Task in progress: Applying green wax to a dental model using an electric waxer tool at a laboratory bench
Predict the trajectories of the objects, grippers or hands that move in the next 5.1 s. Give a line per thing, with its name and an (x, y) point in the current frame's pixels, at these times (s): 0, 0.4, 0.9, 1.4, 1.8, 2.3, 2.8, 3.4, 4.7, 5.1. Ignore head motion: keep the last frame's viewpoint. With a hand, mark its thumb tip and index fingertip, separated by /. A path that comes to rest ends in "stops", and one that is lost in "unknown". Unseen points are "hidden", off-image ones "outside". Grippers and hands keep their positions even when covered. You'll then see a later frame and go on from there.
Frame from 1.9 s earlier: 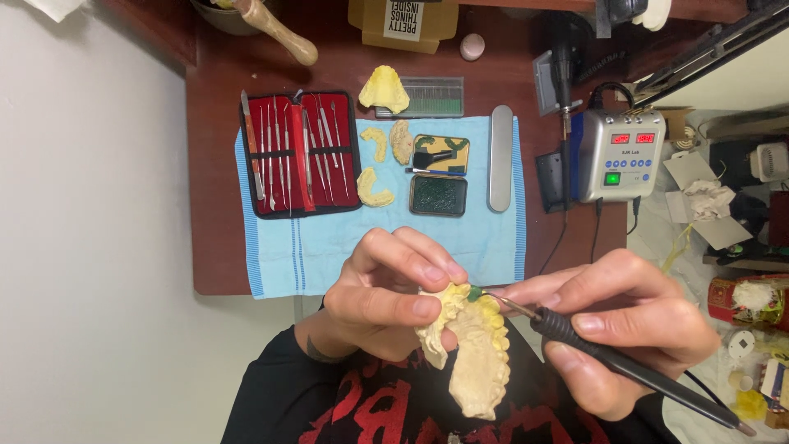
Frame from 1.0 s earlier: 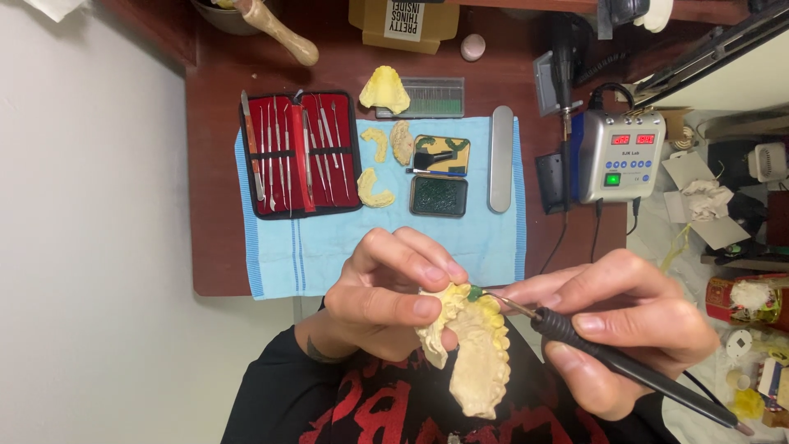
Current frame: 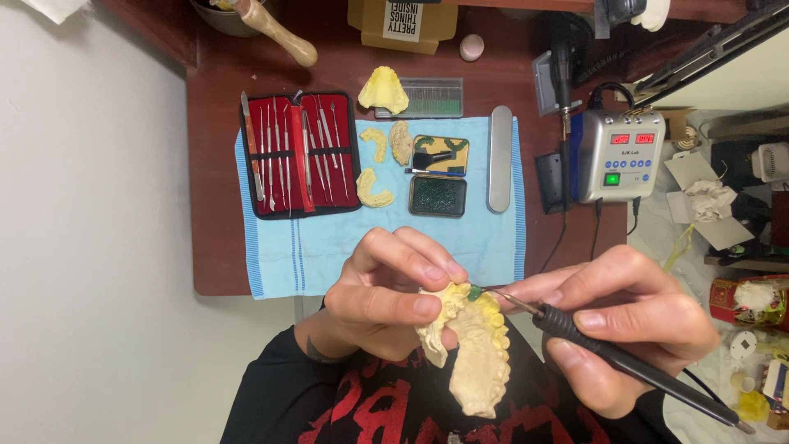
yellow plaster dental model with green wax tooth: (475, 335) (473, 336) (470, 338) (469, 335) (455, 341) (436, 340) stops
black electric waxer pen: (619, 359) (615, 361) (628, 339) (626, 335) (628, 324) (623, 313) (627, 318) (626, 313) stops
left hand: (455, 338)/(435, 308) (454, 340)/(434, 309) (454, 329)/(433, 300) (450, 331)/(435, 302) (438, 322)/(431, 290) (420, 309)/(439, 262) stops
right hand: (563, 337)/(592, 323) (563, 343)/(585, 325) (575, 327)/(591, 306) (568, 320)/(583, 302) (583, 317)/(594, 299) (563, 315)/(573, 296) (562, 319)/(575, 299) (560, 315)/(574, 295) stops

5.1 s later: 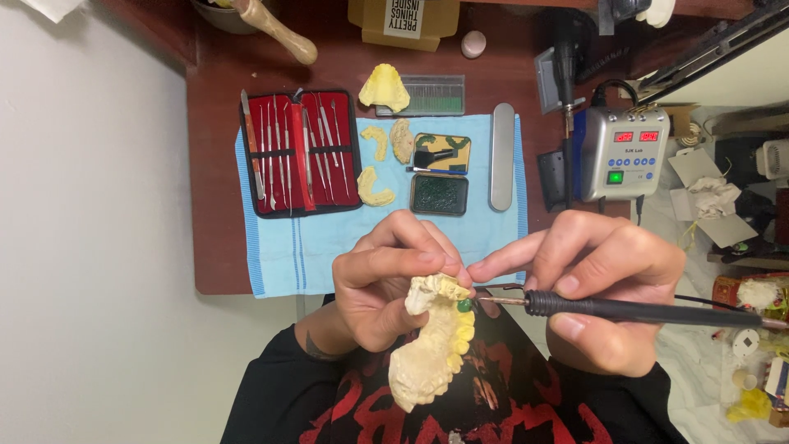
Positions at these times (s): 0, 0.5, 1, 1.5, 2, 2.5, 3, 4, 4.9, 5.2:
yellow plaster dental model with green wax tooth: (438, 339) (439, 337) (438, 336) (435, 325) (414, 305) (416, 293) stops
black electric waxer pen: (626, 310) (627, 309) (626, 308) (627, 301) (613, 353) (602, 370) (599, 362) (592, 349) stops
left hand: (425, 307)/(438, 262) (423, 308)/(433, 265) (423, 307)/(433, 266) (420, 297)/(430, 258) (418, 269)/(452, 242) (420, 266)/(462, 221) (420, 271)/(466, 227) (418, 263)/(461, 223) (421, 268)/(462, 225) (419, 270)/(463, 225)
right hand: (563, 314)/(572, 292) (565, 314)/(574, 291) (564, 313)/(575, 293) (572, 301)/(581, 284) (567, 354)/(597, 327) (555, 370)/(582, 348) (544, 353)/(574, 333) (533, 340)/(566, 320) (548, 345)/(574, 316) (548, 343)/(574, 314)

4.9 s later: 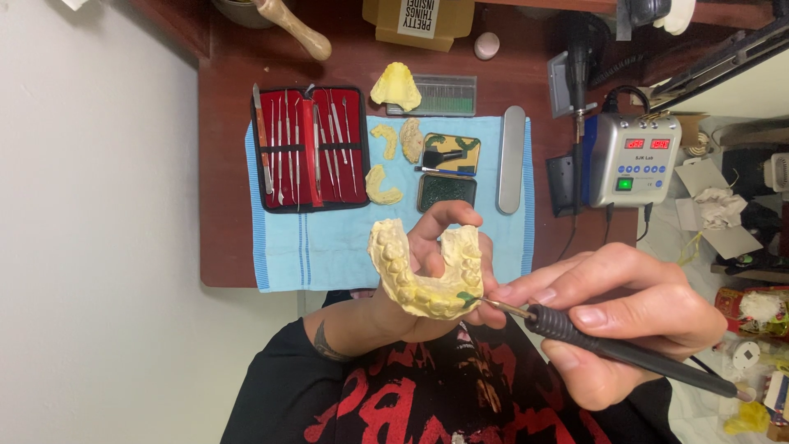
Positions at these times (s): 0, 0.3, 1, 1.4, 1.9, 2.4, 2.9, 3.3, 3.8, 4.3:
yellow plaster dental model with green wax tooth: (427, 286) (427, 287) (428, 289) (427, 289) (431, 288) (436, 298) stops
black electric waxer pen: (608, 349) (609, 349) (610, 352) (610, 349) (608, 366) (601, 376) (597, 377) (597, 375) stops
left hand: (432, 266)/(473, 225) (430, 268)/(475, 225) (432, 270)/(476, 225) (433, 269)/(475, 225) (445, 258)/(501, 233) (460, 280)/(507, 253) (459, 283)/(505, 254) (458, 282)/(504, 255) (441, 269)/(503, 254) (432, 266)/(503, 254)
right hand: (560, 346)/(588, 317) (560, 344)/(587, 316) (557, 345)/(586, 321) (560, 342)/(586, 316) (554, 355)/(583, 337) (540, 366)/(563, 349) (527, 362)/(557, 350) (534, 362)/(560, 349) (531, 361)/(560, 347) (531, 357)/(556, 344)

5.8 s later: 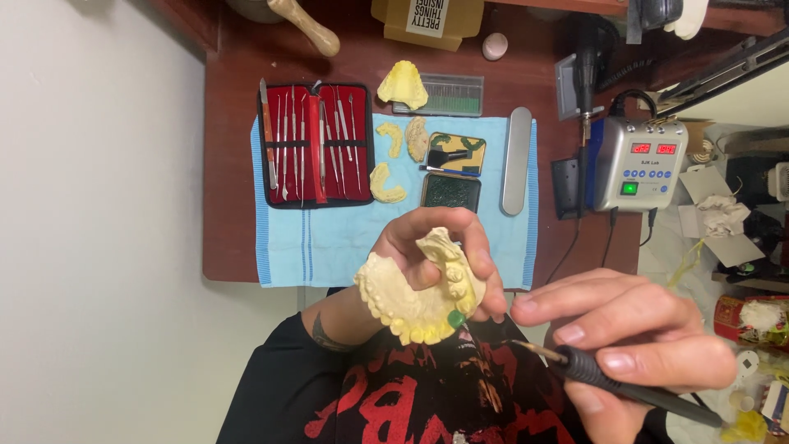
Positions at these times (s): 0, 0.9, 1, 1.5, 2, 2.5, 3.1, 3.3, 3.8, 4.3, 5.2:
yellow plaster dental model with green wax tooth: (422, 300) (446, 327) (444, 327) (445, 332) (445, 334) (446, 335) (450, 343) (458, 341) (459, 331) (421, 313) (390, 249)
black electric waxer pen: (616, 382) (616, 366) (616, 367) (616, 379) (615, 379) (615, 381) (618, 376) (619, 376) (611, 375) (618, 325) (511, 218)
left hand: (436, 273)/(464, 218) (442, 346)/(412, 331) (414, 342)/(406, 332) (412, 358)/(409, 352) (411, 362)/(407, 354) (413, 363)/(409, 356) (412, 374)/(410, 364) (419, 378)/(416, 379) (425, 379)/(419, 387) (399, 341)/(382, 318) (373, 285)/(410, 258)
right hand: (583, 374)/(621, 362) (572, 355)/(603, 338) (571, 358)/(602, 341) (564, 377)/(598, 357) (565, 374)/(597, 356) (563, 377)/(595, 356) (578, 371)/(597, 350) (576, 369)/(597, 355) (558, 372)/(583, 356) (589, 327)/(604, 305) (481, 206)/(491, 201)

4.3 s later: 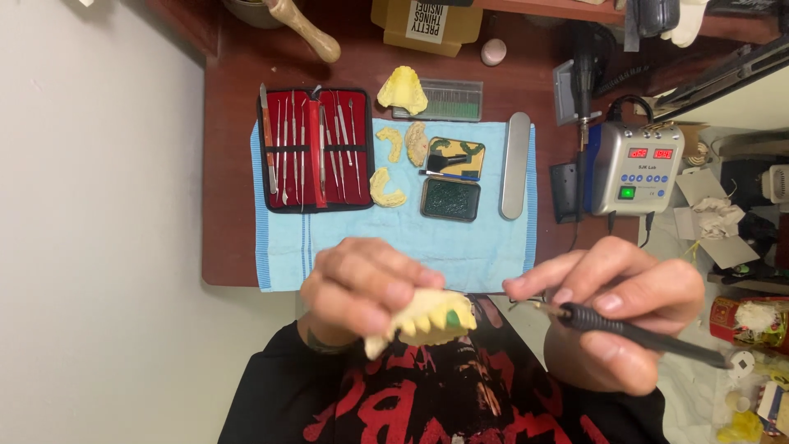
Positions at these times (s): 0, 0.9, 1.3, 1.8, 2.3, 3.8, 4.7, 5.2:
yellow plaster dental model with green wax tooth: (427, 318) (394, 253) (416, 253) (418, 252) (421, 231) (431, 249) (429, 241) (429, 241)
black electric waxer pen: (623, 329) (511, 221) (509, 222) (506, 222) stops
left hand: (404, 346)/(389, 324) (378, 289)/(414, 262) (411, 286)/(428, 262) (435, 291)/(434, 250) (426, 256)/(412, 180) (427, 277)/(423, 206) (420, 266)/(420, 199) (422, 266)/(423, 201)
right hand: (594, 331)/(609, 310) (481, 209)/(491, 204) (479, 210)/(489, 205) (479, 210)/(488, 205) (477, 211)/(487, 206) (474, 206)/(480, 203) stops

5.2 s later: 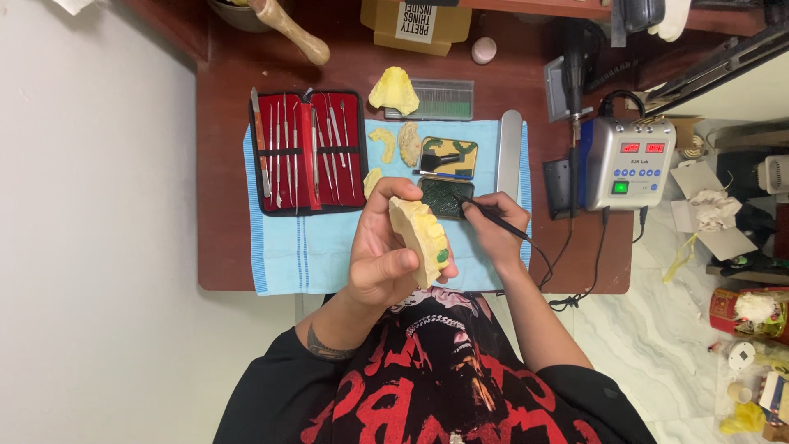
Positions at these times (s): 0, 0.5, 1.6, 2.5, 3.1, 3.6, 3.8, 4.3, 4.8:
yellow plaster dental model with green wax tooth: (419, 239) (418, 241) (420, 241) (417, 240) (415, 238) (414, 240) (416, 241) (423, 255) (449, 299)
black electric waxer pen: (497, 221) (497, 221) (496, 220) (496, 220) (496, 220) (496, 220) (496, 220) (539, 217) (616, 383)
left hand: (412, 264)/(412, 199) (412, 264)/(410, 200) (414, 266)/(412, 201) (408, 263)/(409, 199) (408, 263)/(406, 197) (408, 265)/(407, 200) (410, 267)/(408, 200) (415, 285)/(419, 209) (440, 330)/(444, 251)
right hand: (468, 204)/(473, 201) (468, 205)/(473, 201) (467, 203)/(473, 200) (468, 205)/(474, 202) (468, 205)/(474, 202) (468, 205)/(474, 202) (467, 205)/(473, 201) (495, 197)/(510, 194) (587, 383)/(604, 356)

